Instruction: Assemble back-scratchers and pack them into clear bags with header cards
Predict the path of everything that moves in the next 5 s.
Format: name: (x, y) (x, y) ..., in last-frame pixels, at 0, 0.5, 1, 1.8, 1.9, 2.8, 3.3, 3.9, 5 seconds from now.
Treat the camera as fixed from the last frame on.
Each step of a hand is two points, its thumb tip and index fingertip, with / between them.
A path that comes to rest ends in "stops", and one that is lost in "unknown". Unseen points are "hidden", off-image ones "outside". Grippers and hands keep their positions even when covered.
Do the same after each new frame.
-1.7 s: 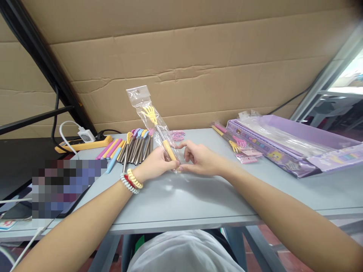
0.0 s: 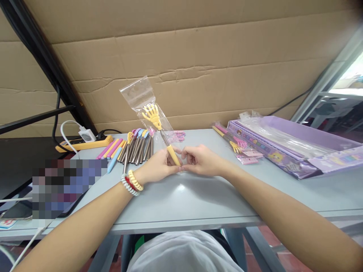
yellow back-scratcher in clear bag: (160, 130) (161, 131) (162, 131) (171, 126) (169, 124) (157, 120) (143, 132) (140, 165) (132, 163)
left hand: (188, 171)/(184, 156) (185, 172)/(183, 160) (185, 173)/(184, 161) (185, 163)/(181, 146) (185, 162)/(182, 148) (177, 151)/(173, 140) (185, 159)/(182, 153) (181, 156)/(175, 153) (174, 158)/(166, 167)
right hand: (183, 169)/(185, 163) (182, 171)/(186, 164) (182, 171)/(188, 165) (181, 169)/(181, 161) (180, 166)/(177, 155) (180, 158)/(180, 156) (182, 164)/(182, 166) (179, 162)/(181, 154) (202, 138)/(200, 139)

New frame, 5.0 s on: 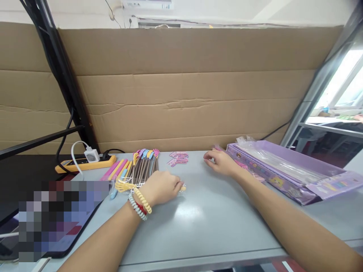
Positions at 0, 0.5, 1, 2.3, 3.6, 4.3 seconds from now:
yellow back-scratcher in clear bag: (140, 187) (145, 192) (144, 191) (153, 189) (211, 146) (196, 146)
left hand: (182, 181)/(174, 191) (185, 189)/(176, 199) (185, 189)/(175, 199) (193, 198)/(184, 200) (196, 177)/(193, 174) (181, 169)/(179, 176)
right hand: (207, 160)/(204, 161) (208, 167)/(207, 164) (207, 168)/(206, 166) (201, 179)/(199, 177) (189, 174)/(189, 176) (188, 163)/(184, 156)

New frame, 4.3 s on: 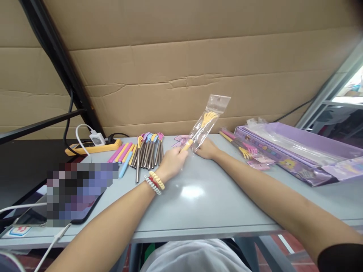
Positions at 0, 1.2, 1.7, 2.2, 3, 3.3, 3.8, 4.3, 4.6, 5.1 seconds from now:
yellow back-scratcher in clear bag: (201, 128) (199, 141) (207, 141) (203, 155) (203, 158) (205, 159) (202, 164) (201, 165) (201, 165) (199, 150)
left hand: (185, 151)/(183, 158) (186, 155)/(176, 158) (186, 158)/(178, 156) (186, 167)/(175, 165) (185, 170)/(176, 168) (185, 169)/(176, 168) (183, 168)/(174, 169) (183, 169)/(175, 168) (183, 169)/(175, 168) (181, 161)/(174, 162)
right hand: (192, 146)/(188, 140) (191, 146)/(187, 147) (204, 142)/(201, 145) (212, 153)/(208, 154) (206, 158)/(208, 162) (213, 152)/(210, 153) (213, 150)/(206, 151) (209, 159)/(203, 159) (211, 157)/(205, 158) (218, 140)/(210, 138)

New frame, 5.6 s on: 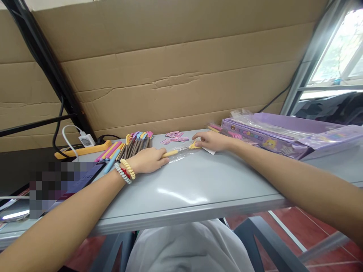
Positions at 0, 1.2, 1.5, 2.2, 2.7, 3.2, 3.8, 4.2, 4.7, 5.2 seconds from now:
right hand: (195, 143)/(193, 141) (203, 137)/(199, 128) (202, 144)/(200, 144) (203, 139)/(205, 141) (201, 143)/(204, 145) (203, 142)/(205, 147) (205, 136)/(207, 141) (202, 135)/(205, 140) (206, 137)/(205, 138) (200, 133)/(207, 139)

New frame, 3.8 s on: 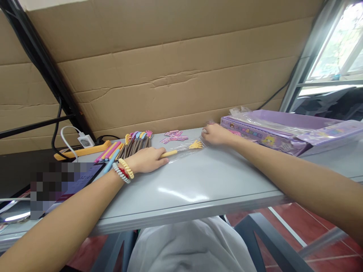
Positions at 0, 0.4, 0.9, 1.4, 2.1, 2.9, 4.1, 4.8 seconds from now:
right hand: (204, 134)/(206, 139) (201, 133)/(204, 139) (205, 136)/(204, 137) (199, 132)/(206, 137) (203, 119)/(206, 138) (195, 138)/(207, 139) (203, 133)/(207, 137) (202, 138)/(207, 143)

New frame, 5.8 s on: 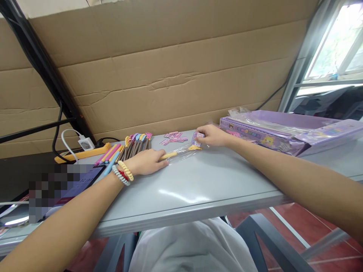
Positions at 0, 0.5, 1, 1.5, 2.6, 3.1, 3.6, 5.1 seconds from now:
right hand: (197, 139)/(197, 141) (199, 141)/(195, 139) (196, 137)/(195, 134) (196, 138)/(196, 137) (197, 139)/(196, 139) (206, 140)/(206, 139) (210, 138)/(212, 136) (205, 144)/(204, 145)

